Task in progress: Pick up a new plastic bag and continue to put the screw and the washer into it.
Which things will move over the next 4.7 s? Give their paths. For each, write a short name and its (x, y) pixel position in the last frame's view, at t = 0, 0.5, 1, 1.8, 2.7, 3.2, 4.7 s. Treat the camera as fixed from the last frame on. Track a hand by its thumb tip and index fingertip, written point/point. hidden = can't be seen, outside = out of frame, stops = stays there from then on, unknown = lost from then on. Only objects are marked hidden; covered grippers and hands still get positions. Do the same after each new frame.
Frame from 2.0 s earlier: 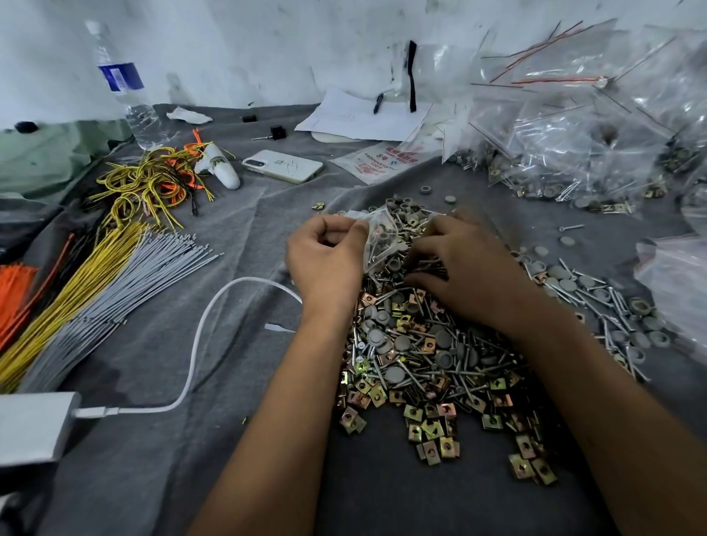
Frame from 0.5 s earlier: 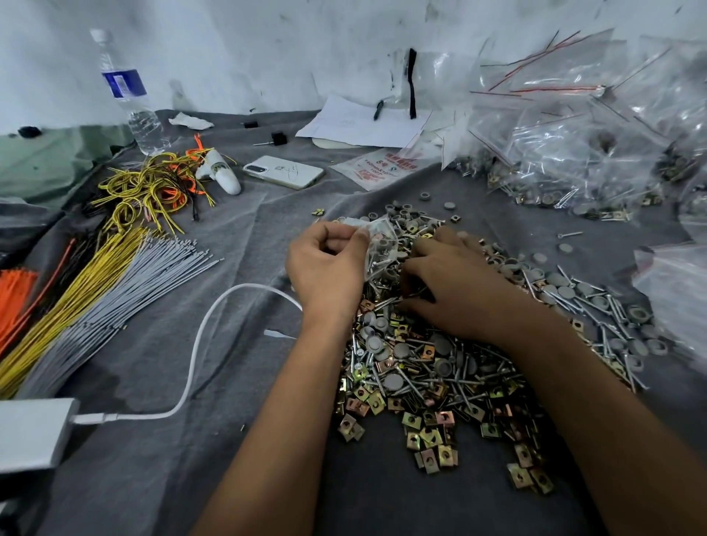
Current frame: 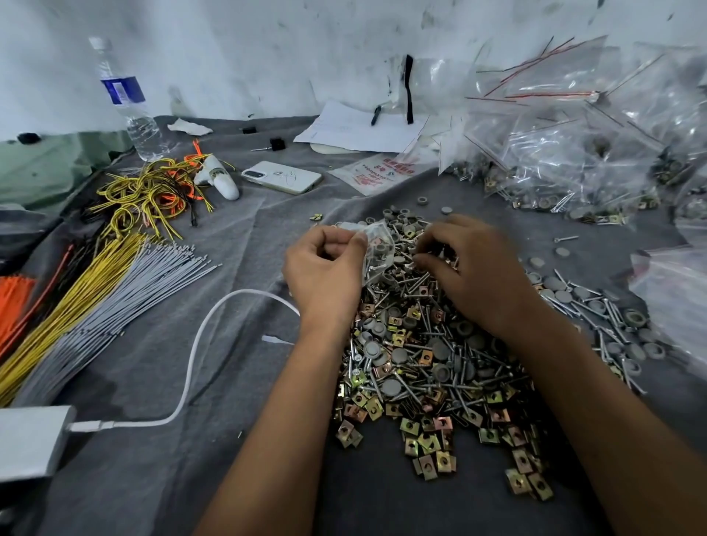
clear zip bag with hardware: (378, 250) (381, 250) (371, 246) (377, 247) (385, 252) (376, 247) (357, 242)
left hand: (360, 234)/(358, 239) (368, 236)/(366, 239) (354, 231)/(351, 236) (358, 233)/(357, 236) (374, 239)/(370, 247) (359, 235)/(358, 242) (339, 229)/(340, 236)
right hand: (412, 256)/(415, 253) (396, 252)/(406, 243) (392, 298)/(402, 282) (402, 255)/(406, 240) (412, 260)/(412, 256) (413, 287)/(418, 272) (382, 286)/(382, 281)

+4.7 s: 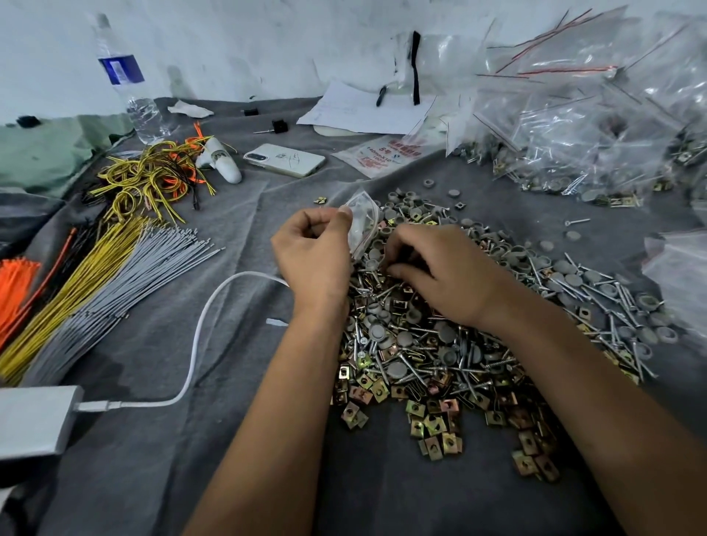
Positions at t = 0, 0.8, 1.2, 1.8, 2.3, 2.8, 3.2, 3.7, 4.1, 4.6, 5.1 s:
clear zip bag with hardware: (362, 224) (363, 223) (363, 223) (362, 224) (377, 236) (360, 224) (374, 231) (389, 239) (378, 234) (387, 236) (394, 239)
left hand: (344, 211)/(345, 218) (344, 214)/(344, 217) (345, 212)/(345, 218) (345, 213)/(344, 219) (374, 222)/(374, 230) (344, 214)/(344, 219) (360, 217)/(359, 224) (364, 227)/(392, 215) (345, 223)/(374, 207) (367, 221)/(364, 212) (379, 228)/(381, 230)
right hand: (387, 269)/(388, 264) (395, 293)/(389, 272) (406, 267)/(406, 262) (385, 329)/(389, 318) (389, 237)/(387, 218) (359, 309)/(349, 296) (399, 243)/(393, 230) (412, 235)/(403, 228) (399, 244)/(409, 249) (410, 281)/(424, 276) (425, 237)/(413, 226)

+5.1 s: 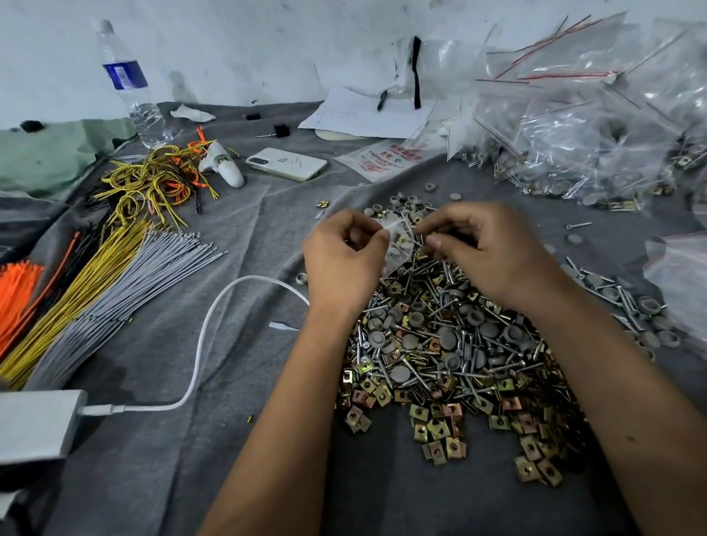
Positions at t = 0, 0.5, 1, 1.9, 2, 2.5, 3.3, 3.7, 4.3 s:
clear zip bag with hardware: (397, 243) (398, 250) (376, 225) (355, 225) (355, 225) (323, 226) (385, 255) (384, 261) (381, 247)
left hand: (381, 232)/(383, 234) (387, 234)/(388, 239) (360, 210)/(366, 207) (316, 225)/(317, 208) (319, 224)/(320, 203) (304, 197)/(306, 197) (378, 247)/(372, 245) (379, 241)/(376, 239) (369, 235)/(365, 231)
right hand: (427, 242)/(415, 230) (407, 251)/(407, 237) (428, 243)/(428, 228) (430, 233)/(418, 225) (430, 233)/(421, 225) (435, 231)/(442, 233) (426, 213)/(420, 211) (384, 246)/(389, 233) (408, 217)/(405, 214)

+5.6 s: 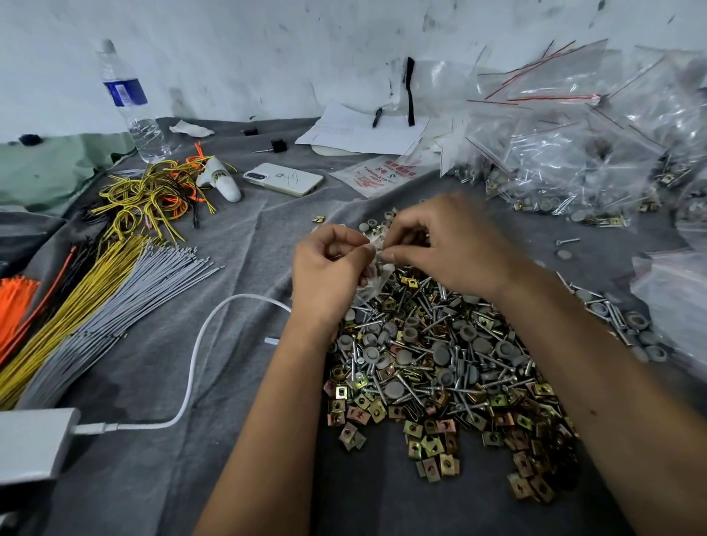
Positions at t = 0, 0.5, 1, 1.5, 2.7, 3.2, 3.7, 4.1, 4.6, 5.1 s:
clear zip bag with hardware: (374, 269) (371, 262) (378, 233) (421, 271) (429, 276) (423, 293) (424, 296) (425, 295) (431, 295) (432, 284)
left hand: (367, 250)/(365, 246) (365, 240)/(360, 239) (290, 208)/(302, 211) (416, 253)/(424, 266) (386, 244)/(377, 238) (406, 250)/(396, 243) (407, 258)/(404, 255) (406, 254)/(406, 254) (404, 259)/(401, 264) (394, 252)/(390, 255)
right hand: (381, 257)/(381, 252) (373, 256)/(380, 256) (393, 177)/(389, 183) (440, 213)/(438, 196) (435, 224)/(431, 238) (416, 246)/(413, 242) (412, 252)/(410, 247) (414, 243)/(415, 238) (422, 241)/(421, 238) (435, 227)/(432, 223)

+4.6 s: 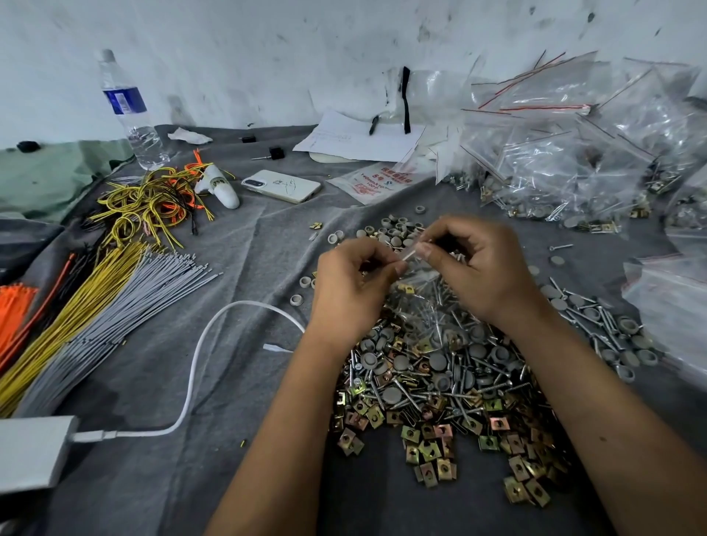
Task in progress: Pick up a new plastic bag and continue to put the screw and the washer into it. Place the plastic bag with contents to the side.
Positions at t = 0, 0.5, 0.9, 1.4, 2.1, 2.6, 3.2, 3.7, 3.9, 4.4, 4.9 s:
clear zip bag with hardware: (428, 301) (429, 290) (434, 283) (543, 154) (553, 170) stops
clear zip bag: hidden hidden hidden hidden (705, 295) (702, 206) (370, 244) (406, 246) (408, 250) (395, 232) (354, 237)
left hand: (401, 266)/(398, 271) (391, 258)/(387, 262) (390, 252)/(389, 260) (504, 129)/(490, 136) (633, 291)/(640, 284) (658, 198)/(663, 195) (326, 239)/(302, 217) (437, 274)/(422, 267) (409, 256)/(420, 281) (361, 250)/(358, 262) (343, 248)/(344, 251)
right hand: (418, 248)/(417, 246) (431, 234)/(427, 230) (448, 224)/(447, 222) (582, 90)/(590, 101) (690, 306)/outside outside/(692, 167) (406, 237)/(411, 251) (405, 237)/(418, 265) (417, 226)/(423, 262) (427, 248)/(443, 260) (402, 287)/(402, 257)

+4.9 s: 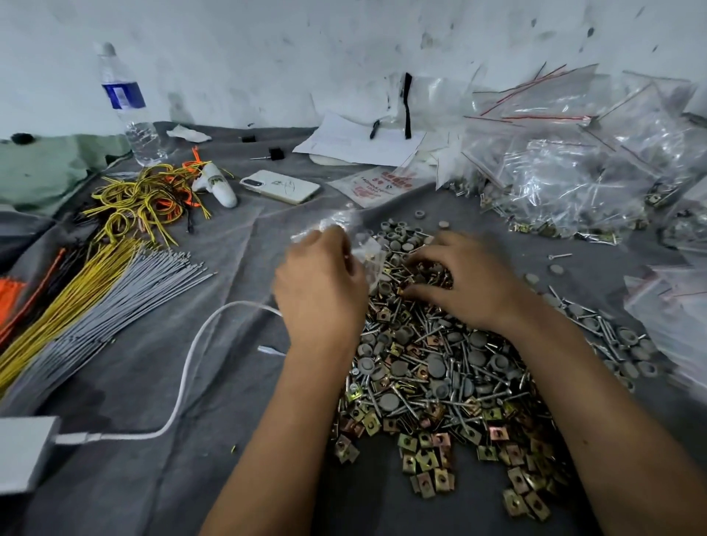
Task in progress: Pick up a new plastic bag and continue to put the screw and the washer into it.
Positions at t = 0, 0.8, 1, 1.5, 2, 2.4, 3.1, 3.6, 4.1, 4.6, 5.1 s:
clear zip bag: (353, 240) (376, 253) (382, 257) (384, 260) (382, 259) (379, 258) (383, 261) (382, 260) (380, 258) (387, 266) (390, 263)
left hand: (343, 251)/(343, 254) (378, 264)/(383, 270) (370, 256)/(376, 260) (363, 260)/(368, 260) (373, 257)/(374, 263) (361, 253)/(362, 257) (370, 257)/(370, 265) (369, 254)/(370, 264) (364, 254)/(364, 261) (377, 258)/(377, 266) (375, 257)/(375, 266)
right hand: (401, 292)/(401, 261) (405, 258)/(413, 252) (399, 269)/(401, 257) (421, 274)/(416, 255) (395, 268)/(397, 251) (413, 276)/(395, 260) (419, 266)/(423, 246) (403, 270)/(402, 246) (427, 327)/(425, 317) (390, 263)/(395, 253) (451, 315)/(453, 296)

